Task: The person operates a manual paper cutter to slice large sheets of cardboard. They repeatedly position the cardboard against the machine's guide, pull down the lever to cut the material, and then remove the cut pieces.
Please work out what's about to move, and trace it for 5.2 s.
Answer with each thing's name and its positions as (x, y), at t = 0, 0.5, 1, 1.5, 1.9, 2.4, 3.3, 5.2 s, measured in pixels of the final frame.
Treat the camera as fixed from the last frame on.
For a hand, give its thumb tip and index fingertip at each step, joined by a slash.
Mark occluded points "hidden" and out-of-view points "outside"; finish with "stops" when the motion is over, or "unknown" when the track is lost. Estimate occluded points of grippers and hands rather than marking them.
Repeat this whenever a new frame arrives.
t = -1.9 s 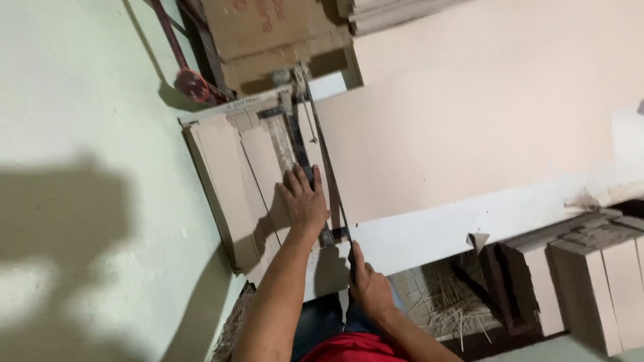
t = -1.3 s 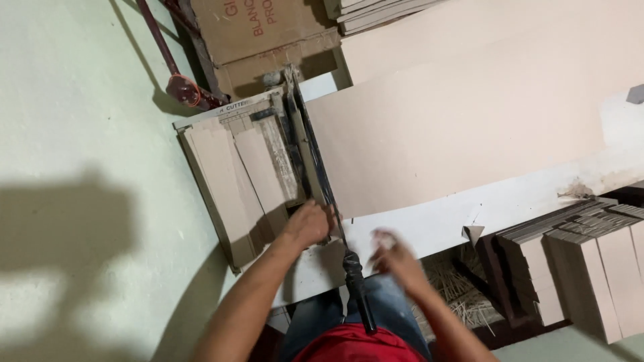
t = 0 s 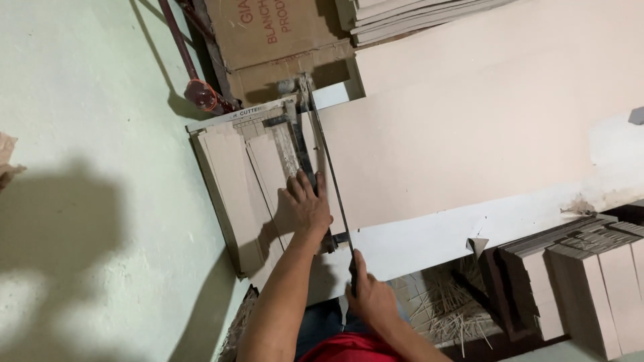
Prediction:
large beige cardboard sheet: (458, 146) (458, 146) (458, 155) (445, 163) (435, 146) (445, 150) stops
narrow cardboard strip: hidden (321, 167) (274, 190) hidden hidden hidden hidden hidden
left hand: (332, 220)/(317, 173) (324, 228)/(343, 206) (294, 238)/(295, 235) (324, 200)/(318, 173) (334, 214)/(318, 175) (328, 217)/(315, 171) (316, 243)/(315, 249) (318, 241)/(316, 244)
right hand: (345, 286)/(357, 248) (360, 285)/(369, 250) (429, 212)/(431, 222) (407, 229)/(402, 239) (398, 211)/(392, 222) (340, 303)/(362, 254) (423, 207)/(431, 217) (414, 209)/(428, 212)

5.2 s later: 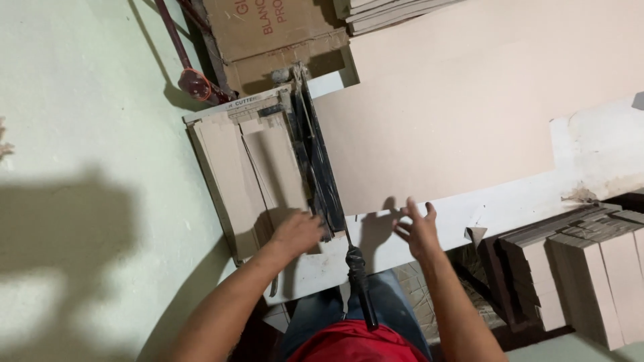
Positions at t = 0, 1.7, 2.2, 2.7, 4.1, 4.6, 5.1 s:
large beige cardboard sheet: (435, 134) (435, 134) (478, 169) (523, 210) (412, 137) stops
narrow cardboard strip: hidden (314, 166) (263, 186) (267, 177) (265, 174) hidden hidden
left hand: (315, 232)/(313, 235) (322, 202)/(320, 215) (294, 225)/(298, 210) (288, 200)/(280, 173) (285, 187)/(262, 163) (323, 202)/(310, 162) (323, 203)/(312, 160)
right hand: (410, 199)/(425, 203) (379, 238)/(376, 228) (498, 236)/(501, 247) (618, 105)/(628, 86) (397, 202)/(394, 210) (377, 214)/(377, 232) (349, 267)/(356, 236)

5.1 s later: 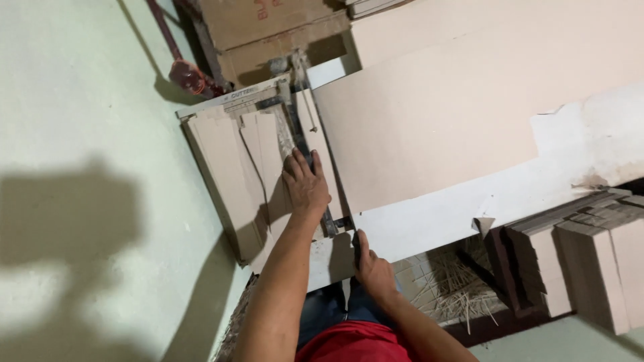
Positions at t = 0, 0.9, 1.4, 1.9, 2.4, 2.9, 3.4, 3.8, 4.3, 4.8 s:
paper cutter blade lever with black handle: (341, 191) (346, 204) (346, 204) (344, 202) (345, 196) (347, 206) (347, 206) (347, 206) (344, 192) (347, 202)
large beige cardboard sheet: (428, 126) (428, 126) (416, 133) (418, 125) (418, 125) (418, 125) (411, 137) (411, 130) stops
narrow cardboard strip: (318, 149) (279, 167) (269, 167) (269, 167) (269, 167) hidden hidden hidden hidden hidden
narrow cardboard strip: hidden hidden hidden hidden (317, 147) (288, 168) (264, 175) stops
narrow cardboard strip: hidden hidden hidden hidden hidden hidden hidden hidden (319, 148) (297, 165)
left hand: (327, 197)/(314, 152) (316, 231)/(312, 230) (324, 204)/(319, 178) (331, 203)/(313, 158) (327, 203)/(320, 155) (317, 226)/(315, 230) (318, 202)/(317, 177) (331, 204)/(315, 160) (331, 204)/(317, 158) (325, 231)/(324, 235)
right hand: (355, 262)/(361, 230) (420, 190)/(429, 198) (400, 194)/(399, 205) (343, 286)/(365, 234) (352, 276)/(365, 236) (419, 193)/(430, 198) (400, 201)/(398, 207) (377, 230)/(377, 225) (361, 269)/(364, 232) (412, 199)/(422, 200)

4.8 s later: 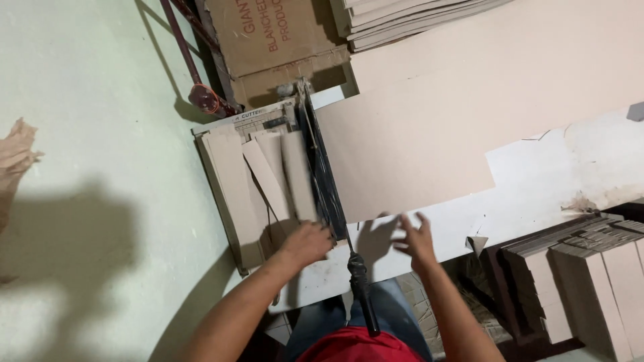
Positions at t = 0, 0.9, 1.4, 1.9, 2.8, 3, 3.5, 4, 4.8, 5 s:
large beige cardboard sheet: (406, 149) (389, 149) (391, 153) (391, 153) (382, 154) stops
narrow cardboard strip: (299, 181) (273, 178) (273, 178) (273, 178) hidden hidden hidden hidden hidden hidden
narrow cardboard strip: hidden hidden hidden (318, 166) (266, 189) (266, 189) (266, 189) (266, 189) (266, 189) hidden
narrow cardboard strip: hidden hidden hidden hidden hidden hidden (323, 166) (319, 163) (310, 189) (275, 189)
left hand: (322, 244)/(321, 247) (328, 201)/(316, 168) (329, 217)/(315, 171) (332, 215)/(338, 209) (329, 209)/(317, 177) (329, 211)/(314, 174) (330, 213)/(317, 168) (331, 215)/(317, 169) (324, 236)/(328, 240) (293, 247)/(303, 237)
right hand: (403, 214)/(415, 216) (387, 208)/(382, 222) (343, 282)/(355, 246) (355, 274)/(366, 243) (388, 210)/(384, 222) (376, 218)/(376, 235) (355, 278)/(358, 244) (353, 282)/(357, 247) (369, 278)/(365, 250) (390, 248)/(387, 237)

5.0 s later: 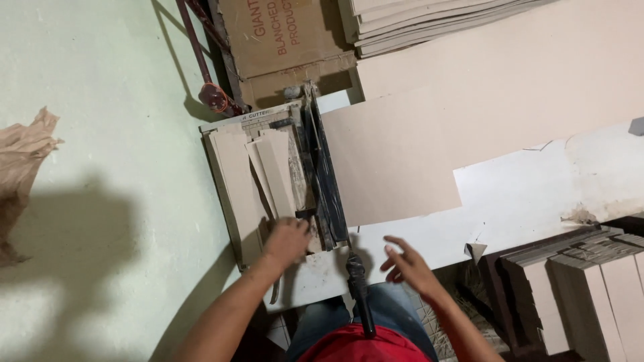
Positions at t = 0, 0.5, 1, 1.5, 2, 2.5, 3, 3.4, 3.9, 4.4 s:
paper cutter blade lever with black handle: (343, 218) (343, 218) (343, 218) (342, 210) (344, 205) (344, 216) (344, 216) (344, 216) (342, 203) (343, 216)
large beige cardboard sheet: (390, 161) (392, 164) (376, 159) (382, 159) (382, 159) (382, 159) (371, 171) (365, 153) stops
narrow cardboard strip: hidden hidden hidden hidden (326, 167) (313, 176) (278, 179) hidden hidden hidden
left hand: (294, 244)/(304, 234) (298, 203)/(283, 177) (333, 208)/(320, 169) (329, 215)/(317, 172) (332, 215)/(318, 170) (325, 235)/(325, 238) (304, 230)/(312, 215) (333, 217)/(317, 178) (332, 220)/(320, 172) (333, 206)/(328, 210)
right hand: (389, 247)/(386, 238) (420, 211)/(419, 220) (391, 208)/(383, 224) (342, 283)/(355, 246) (352, 277)/(356, 242) (390, 227)/(392, 229) (395, 222)/(391, 233) (379, 216)/(377, 233) (357, 274)/(357, 241) (382, 237)/(385, 230)

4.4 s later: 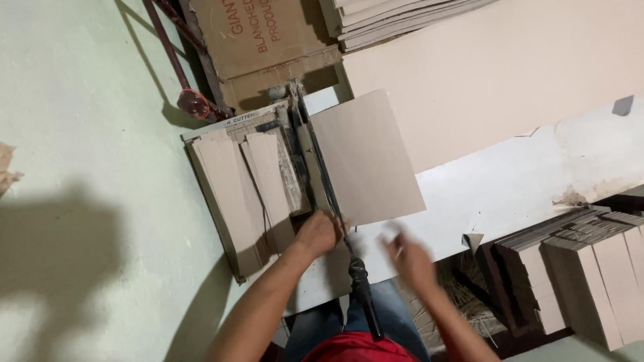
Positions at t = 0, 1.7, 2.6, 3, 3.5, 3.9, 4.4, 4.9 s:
paper cutter blade lever with black handle: (339, 220) (335, 202) (341, 220) (341, 220) (341, 220) (341, 216) (340, 210) (341, 223)
large beige cardboard sheet: (367, 160) (367, 160) (357, 170) (364, 182) (344, 166) stops
narrow cardboard strip: hidden (312, 164) (285, 186) (263, 190) stops
narrow cardboard strip: hidden hidden hidden hidden hidden hidden (314, 165) (295, 195)
left hand: (328, 211)/(323, 216) (327, 217)/(312, 174) (317, 240)/(317, 243) (302, 232)/(303, 223) (330, 214)/(313, 174) (326, 220)/(307, 213) (328, 218)/(317, 173) (322, 256)/(320, 259)
right hand: (382, 241)/(384, 233) (357, 282)/(358, 248) (387, 211)/(403, 191) (405, 222)/(408, 203) (384, 208)/(386, 191) (344, 278)/(367, 236) (347, 286)/(357, 249) (340, 223)/(340, 205)

